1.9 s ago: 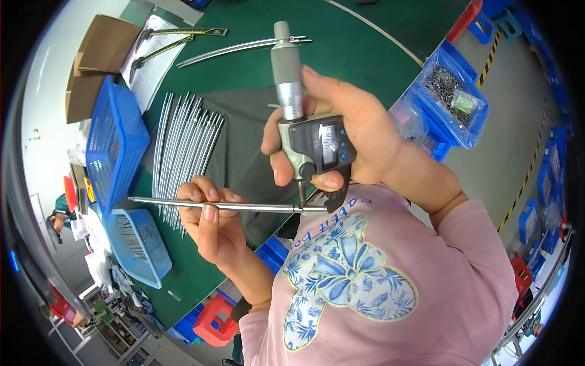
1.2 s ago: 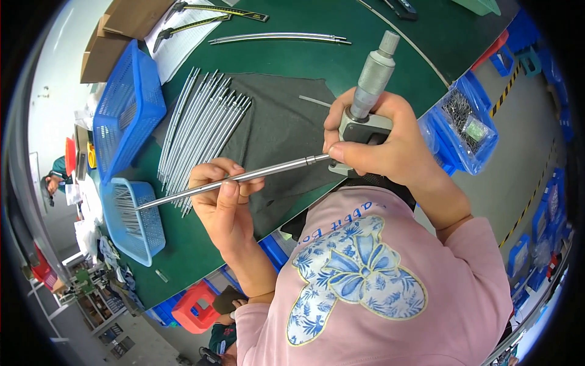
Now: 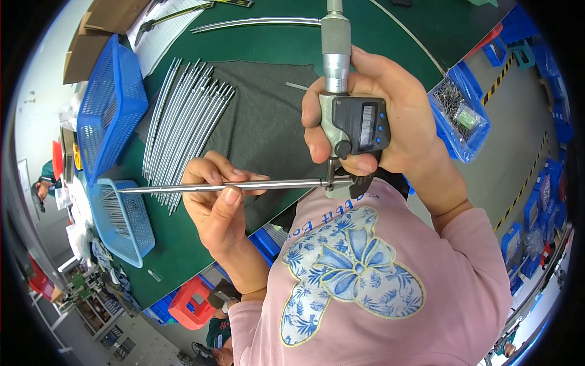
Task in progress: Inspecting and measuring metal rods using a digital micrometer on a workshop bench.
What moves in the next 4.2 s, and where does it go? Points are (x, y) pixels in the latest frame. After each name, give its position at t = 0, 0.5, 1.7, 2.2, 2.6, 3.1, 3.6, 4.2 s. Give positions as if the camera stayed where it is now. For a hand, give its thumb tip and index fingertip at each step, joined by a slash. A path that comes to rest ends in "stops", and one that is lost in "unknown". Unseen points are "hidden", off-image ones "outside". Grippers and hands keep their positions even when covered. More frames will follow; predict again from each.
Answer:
digital micrometer: (351, 116) (353, 120) (346, 121) (328, 85) (339, 61) (345, 102) (344, 100) (335, 106)
shiny metal rod: (236, 187) (236, 187) (237, 189) (195, 218) (236, 184) (216, 164) (225, 181) (222, 188)
left hand: (233, 190)/(215, 178) (233, 192)/(215, 176) (232, 197)/(211, 179) (189, 198)/(216, 144) (199, 190)/(261, 150) (244, 151)/(246, 129) (256, 182)/(263, 164) (258, 188)/(260, 173)
right hand: (358, 43)/(309, 121) (361, 37)/(309, 123) (347, 47)/(310, 128) (319, 54)/(295, 76) (315, 67)/(314, 58) (315, 112)/(313, 95) (349, 33)/(300, 99) (337, 39)/(291, 108)

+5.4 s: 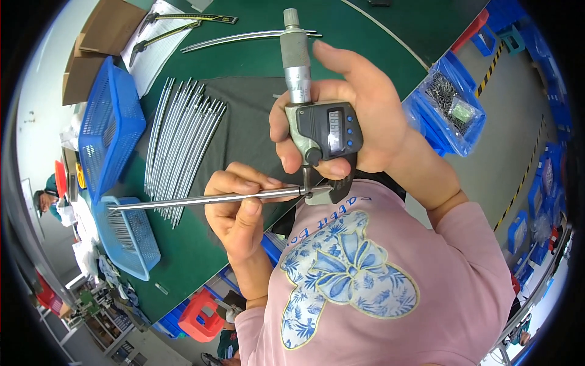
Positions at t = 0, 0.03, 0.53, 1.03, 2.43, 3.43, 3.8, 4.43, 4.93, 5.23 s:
digital micrometer: (317, 125) (318, 125) (322, 126) (321, 127) (324, 134) (393, 83) (369, 81) (381, 70) (380, 85) (386, 89)
shiny metal rod: (221, 199) (221, 198) (221, 199) (220, 201) (227, 203) (133, 106) hidden hidden hidden hidden
shiny metal rod: (249, 38) (249, 38) (249, 38) (249, 38) (249, 38) (249, 38) (249, 38) (256, 34) (249, 60) (259, 79)
left hand: (255, 201)/(252, 186) (255, 200)/(252, 186) (255, 200)/(253, 186) (255, 205)/(251, 190) (255, 210)/(250, 195) (130, 107)/(130, 110) (117, 100)/(116, 98) (259, 34)/(259, 31) (260, 65)/(258, 57) (257, 86)/(253, 79)
right hand: (319, 43)/(280, 129) (321, 43)/(281, 129) (324, 44)/(281, 131) (317, 49)/(283, 129) (325, 53)/(283, 136) (405, 43)/(369, 61) (381, 44)/(345, 64) (385, 40)/(354, 52) (387, 60)/(352, 42) (401, 74)/(365, 38)

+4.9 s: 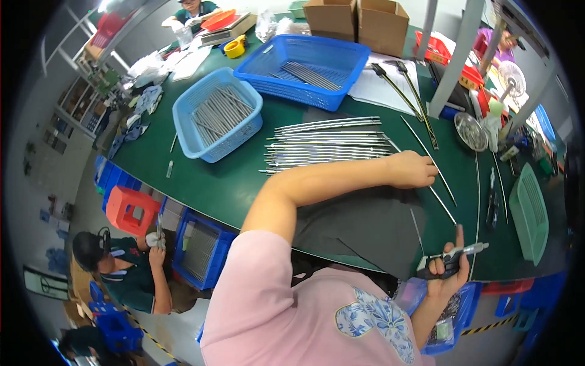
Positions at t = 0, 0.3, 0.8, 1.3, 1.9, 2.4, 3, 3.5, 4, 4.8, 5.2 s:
digital micrometer: (448, 261) (453, 264) (432, 269) (456, 261) (448, 256) (447, 256) (444, 255) stops
shiny metal rod: (422, 177) (421, 193) (414, 200) (413, 212) (404, 216) (402, 219) (400, 222) stops
left hand: (418, 183)/(422, 179) (409, 191)/(413, 187) (414, 212)/(424, 215) (404, 219)/(411, 219) (397, 226)/(397, 226) unknown
right hand: (465, 254)/(460, 229) (467, 264)/(470, 235) (435, 286)/(428, 250) (483, 250)/(454, 242) (475, 235)/(442, 236) (476, 237)/(440, 238) (474, 235)/(434, 237) (473, 234)/(434, 234) (472, 235)/(435, 238) stops

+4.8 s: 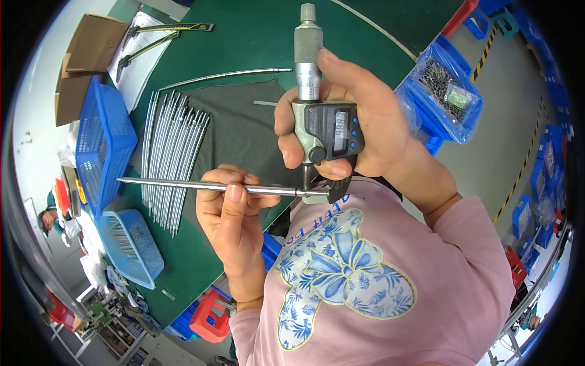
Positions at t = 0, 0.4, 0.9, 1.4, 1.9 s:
digital micrometer: (323, 124) (322, 126) (321, 128) (321, 127) (315, 81)
shiny metal rod: (222, 187) (223, 189) (224, 191) (226, 189) (223, 172)
left hand: (232, 186)/(237, 178) (231, 188)/(236, 180) (232, 190)/(238, 181) (232, 188)/(237, 180) (210, 256)/(246, 229)
right hand: (327, 44)/(278, 128) (324, 52)/(277, 130) (321, 52)/(283, 130) (325, 46)/(276, 131) (293, 69)/(278, 63)

